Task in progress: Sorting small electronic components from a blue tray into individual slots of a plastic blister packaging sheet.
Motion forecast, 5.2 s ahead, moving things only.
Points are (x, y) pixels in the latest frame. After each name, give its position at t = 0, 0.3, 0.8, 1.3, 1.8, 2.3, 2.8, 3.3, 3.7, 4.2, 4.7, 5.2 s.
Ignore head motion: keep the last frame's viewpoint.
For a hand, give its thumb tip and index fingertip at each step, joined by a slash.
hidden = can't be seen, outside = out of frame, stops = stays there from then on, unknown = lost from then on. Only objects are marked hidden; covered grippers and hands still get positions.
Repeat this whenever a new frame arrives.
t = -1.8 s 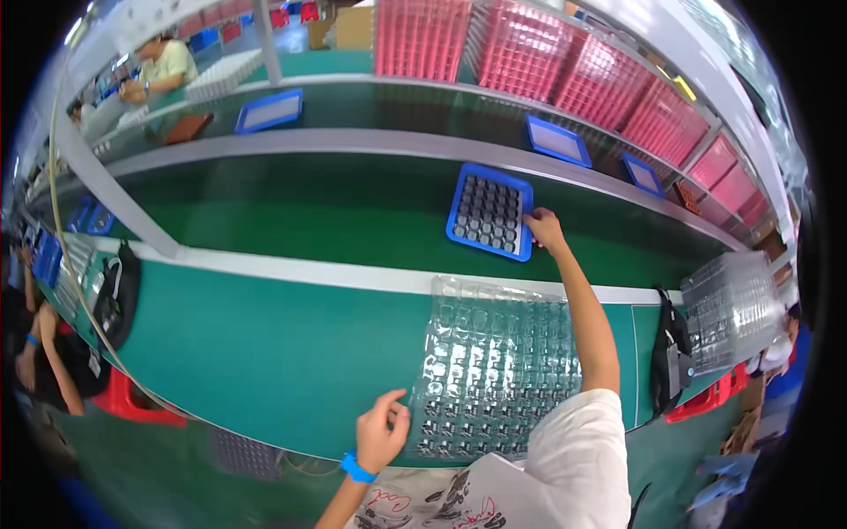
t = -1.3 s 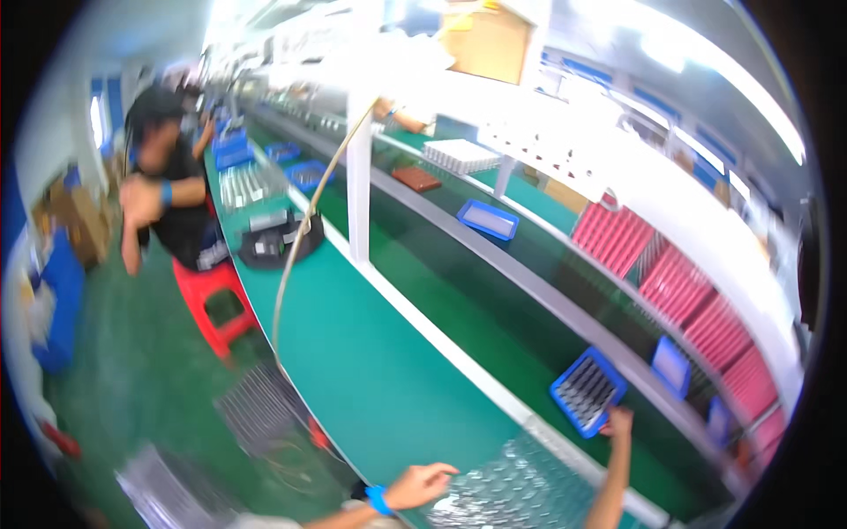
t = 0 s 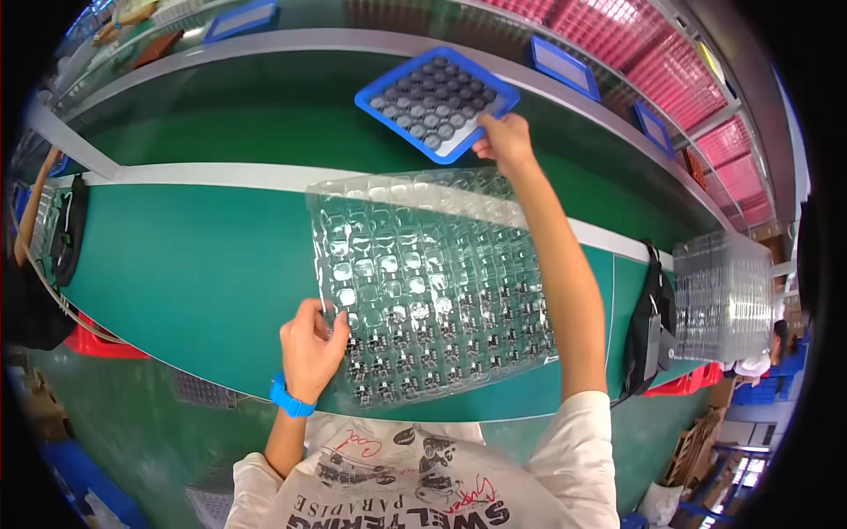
blue tray of grey housings: (437, 103) (480, 147) (479, 202) (470, 211) (438, 229) (418, 258) stops
clear plastic blister sheet: (431, 286) (441, 296) (456, 288) (439, 278) (414, 312) stops
small black circuit board: hidden hidden hidden hidden (332, 311) (362, 314) (345, 341) (353, 287) (351, 290) stops
small black circuit board: hidden hidden hidden hidden hidden (517, 326) (501, 354) (483, 305) (480, 304) stops
small black circuit board: hidden hidden hidden hidden hidden hidden hidden hidden hidden (371, 342) (370, 346) (349, 276)
small black circuit board: hidden hidden hidden hidden hidden hidden hidden hidden hidden hidden (469, 354) (476, 302)
left hand: (346, 316)/(333, 308) (351, 322)/(335, 307) (359, 322)/(338, 307) (314, 271)/(304, 256) (317, 323)/(313, 304) (360, 337)/(359, 331) (333, 356)/(336, 349) (334, 302)/(339, 295) (336, 303)/(340, 296) (337, 305)/(336, 299) (353, 371)/(363, 356) (333, 284)/(340, 276)
right hand: (483, 120)/(484, 129) (530, 170)/(531, 177) (517, 242)/(513, 252) (579, 274)/(576, 262) (524, 290)/(528, 274) (518, 349)/(519, 334) (510, 366)/(510, 359) (503, 333)/(496, 319) (500, 329)/(494, 315) (492, 330)/(490, 319) (474, 374)/(480, 369) (493, 327)/(489, 315)

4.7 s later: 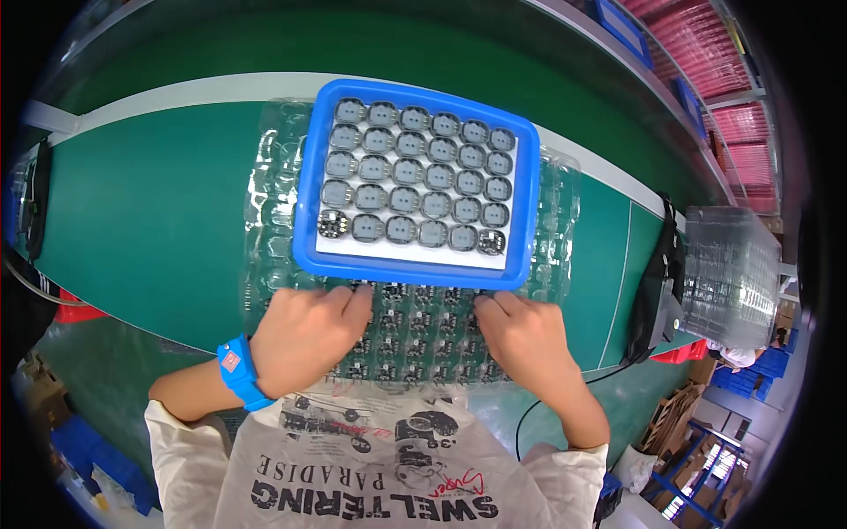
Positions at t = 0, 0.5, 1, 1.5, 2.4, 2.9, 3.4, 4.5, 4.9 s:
small black circuit board: (363, 290) (333, 204) (341, 188) (336, 192) (323, 204) stops
small black circuit board: (478, 296) (492, 235) (496, 211) (492, 211) (482, 228) stops
small black circuit board: (393, 290) (393, 290) (393, 290) (393, 290) (394, 291) (340, 164) (338, 164) (319, 189) (334, 171)
small black circuit board: hidden (452, 291) (452, 291) (452, 291) (452, 292) (489, 189) (494, 188) hidden hidden
left hand: (344, 320)/(354, 301) (314, 216)/(321, 205) (325, 202)/(329, 196) (316, 209)/(321, 200) (384, 322)/(373, 316) (326, 174)/(326, 166) (324, 175)/(324, 167) (300, 216)/(302, 201) (313, 185)/(315, 175)
right hand: (483, 320)/(490, 313) (510, 266)/(508, 251) (520, 233)/(514, 224) (510, 234)/(506, 225) (465, 326)/(466, 319) (518, 209)/(518, 207) (523, 200)/(526, 198) (520, 271)/(520, 244) (519, 259)/(525, 243)

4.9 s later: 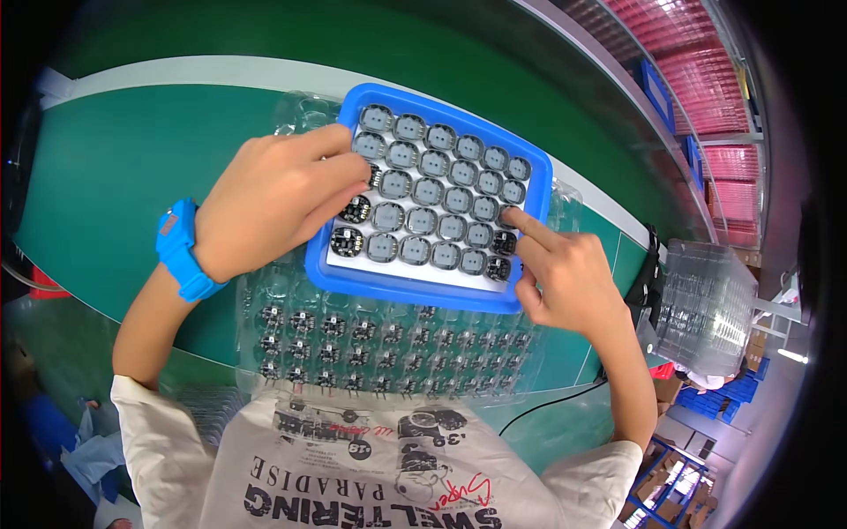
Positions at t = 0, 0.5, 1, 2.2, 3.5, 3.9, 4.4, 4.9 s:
small black circuit board: (371, 176) (350, 137) (362, 175) (261, 132) (262, 156) (271, 155) (268, 159) (266, 161)
left hand: (345, 187)/(349, 177) (330, 148)/(331, 140) (340, 177)/(342, 172) (253, 132)/(253, 139) (256, 152)/(257, 164) (261, 156)/(262, 164) stops
right hand: (528, 278)/(535, 264) (524, 274)/(532, 263) (524, 273)/(531, 266) (383, 193)/(423, 186) (373, 210)/(415, 199) (374, 210)/(421, 198) (372, 214)/(413, 205) (371, 214)/(409, 205)

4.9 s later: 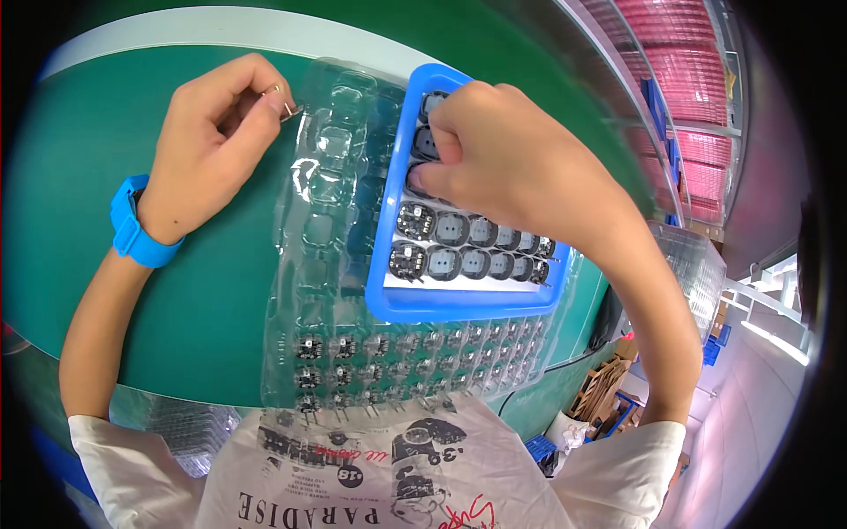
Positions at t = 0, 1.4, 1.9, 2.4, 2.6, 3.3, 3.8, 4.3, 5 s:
small black circuit board: (282, 102) (406, 134) (394, 135) (388, 136) (390, 138) (391, 135) (394, 134) (395, 139) (387, 134)
small black circuit board: hidden (595, 258) (596, 235) (555, 197) (551, 197) stops
left hand: (278, 97)/(276, 111) (362, 155)/(389, 137) (352, 153)/(366, 146) (347, 152)/(355, 147) (349, 154)/(356, 146) (357, 154)/(364, 139) (363, 153)/(364, 137) (365, 150)/(367, 138) (245, 356)/(239, 336)
right hand: (430, 175)/(483, 168) (600, 262)/(601, 244) (595, 243)/(606, 229) (558, 205)/(574, 198) (556, 215)/(566, 204) (547, 213)/(557, 199) (544, 210)/(552, 205) (549, 216)/(552, 215) (470, 341)/(485, 337)

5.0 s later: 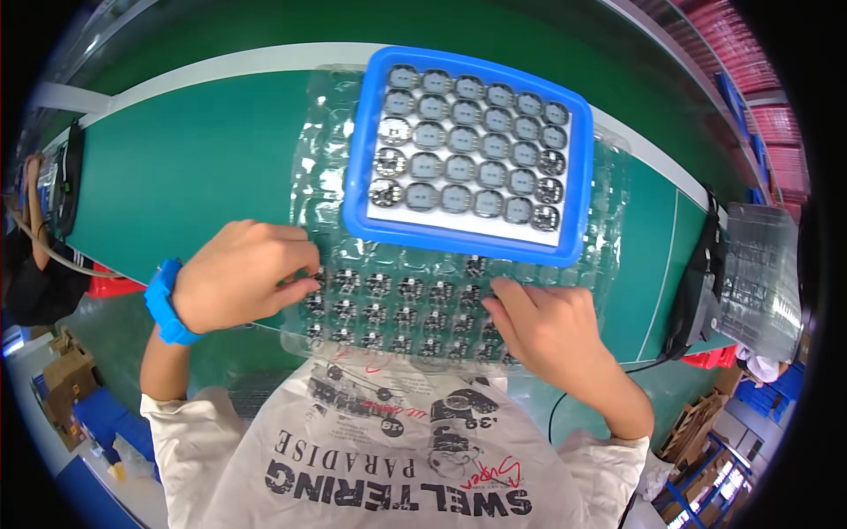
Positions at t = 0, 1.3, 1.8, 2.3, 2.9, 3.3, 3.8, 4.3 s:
small black circuit board: (318, 278) (402, 102) (403, 105) (398, 107) (390, 98) (388, 113) stops
small black circuit board: (491, 294) (548, 137) (548, 137) (545, 138) (548, 133) (552, 149) stops
small black circuit board: hidden hidden hidden (337, 286) (337, 286) (340, 275) (345, 257) (397, 83)
small black circuit board: hidden hidden hidden hidden (461, 295) (461, 295) (465, 300) (547, 115)
left hand: (305, 291)/(303, 278) (385, 104)/(381, 99) (385, 112)/(378, 106) (388, 116)/(379, 109) (384, 101)/(375, 99) (330, 301)/(322, 291) (328, 260)/(325, 251) (387, 88)/(381, 81)
right hand: (497, 306)/(512, 303) (561, 146)/(567, 148) (573, 157)/(572, 156) (558, 151)/(558, 146) (553, 142)/(556, 136) (480, 300)/(489, 290) (487, 314)/(489, 308) (569, 122)/(569, 116)

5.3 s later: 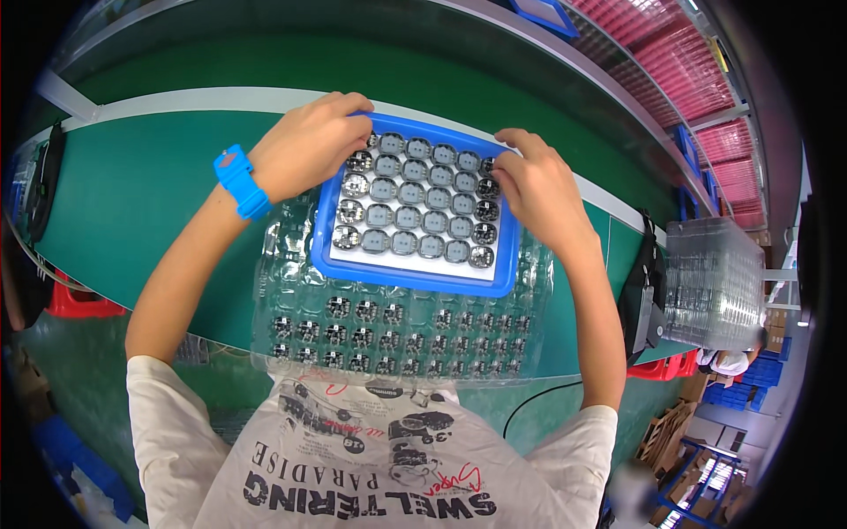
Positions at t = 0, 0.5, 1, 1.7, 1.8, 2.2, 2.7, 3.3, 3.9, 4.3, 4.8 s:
small black circuit board: (337, 307) (337, 307) (337, 307) (345, 308) (347, 310) (391, 209) (403, 154) (403, 153) (401, 155) stops
small black circuit board: (393, 313) (393, 313) (393, 313) (393, 313) (396, 316) (489, 233) (471, 168) (467, 169) (467, 169) (467, 170) (474, 178)
left hand: (356, 142)/(351, 138) (346, 142)/(352, 139) (355, 147)/(355, 144) (324, 334)/(322, 327) (330, 332)/(326, 326) (360, 214)/(363, 206) (391, 152)/(390, 146) (384, 150)/(382, 148) (371, 156)/(376, 156) (381, 158)/(380, 155) (345, 330)/(338, 326)
right hand: (500, 173)/(503, 167) (501, 175)/(502, 167) (495, 179)/(495, 171) (413, 348)/(419, 342) (411, 346)/(413, 340) (501, 243)/(506, 238) (484, 175)/(488, 167) (478, 178)/(481, 171) (476, 179)/(479, 173) (480, 179)/(479, 173) (481, 330)/(498, 325)

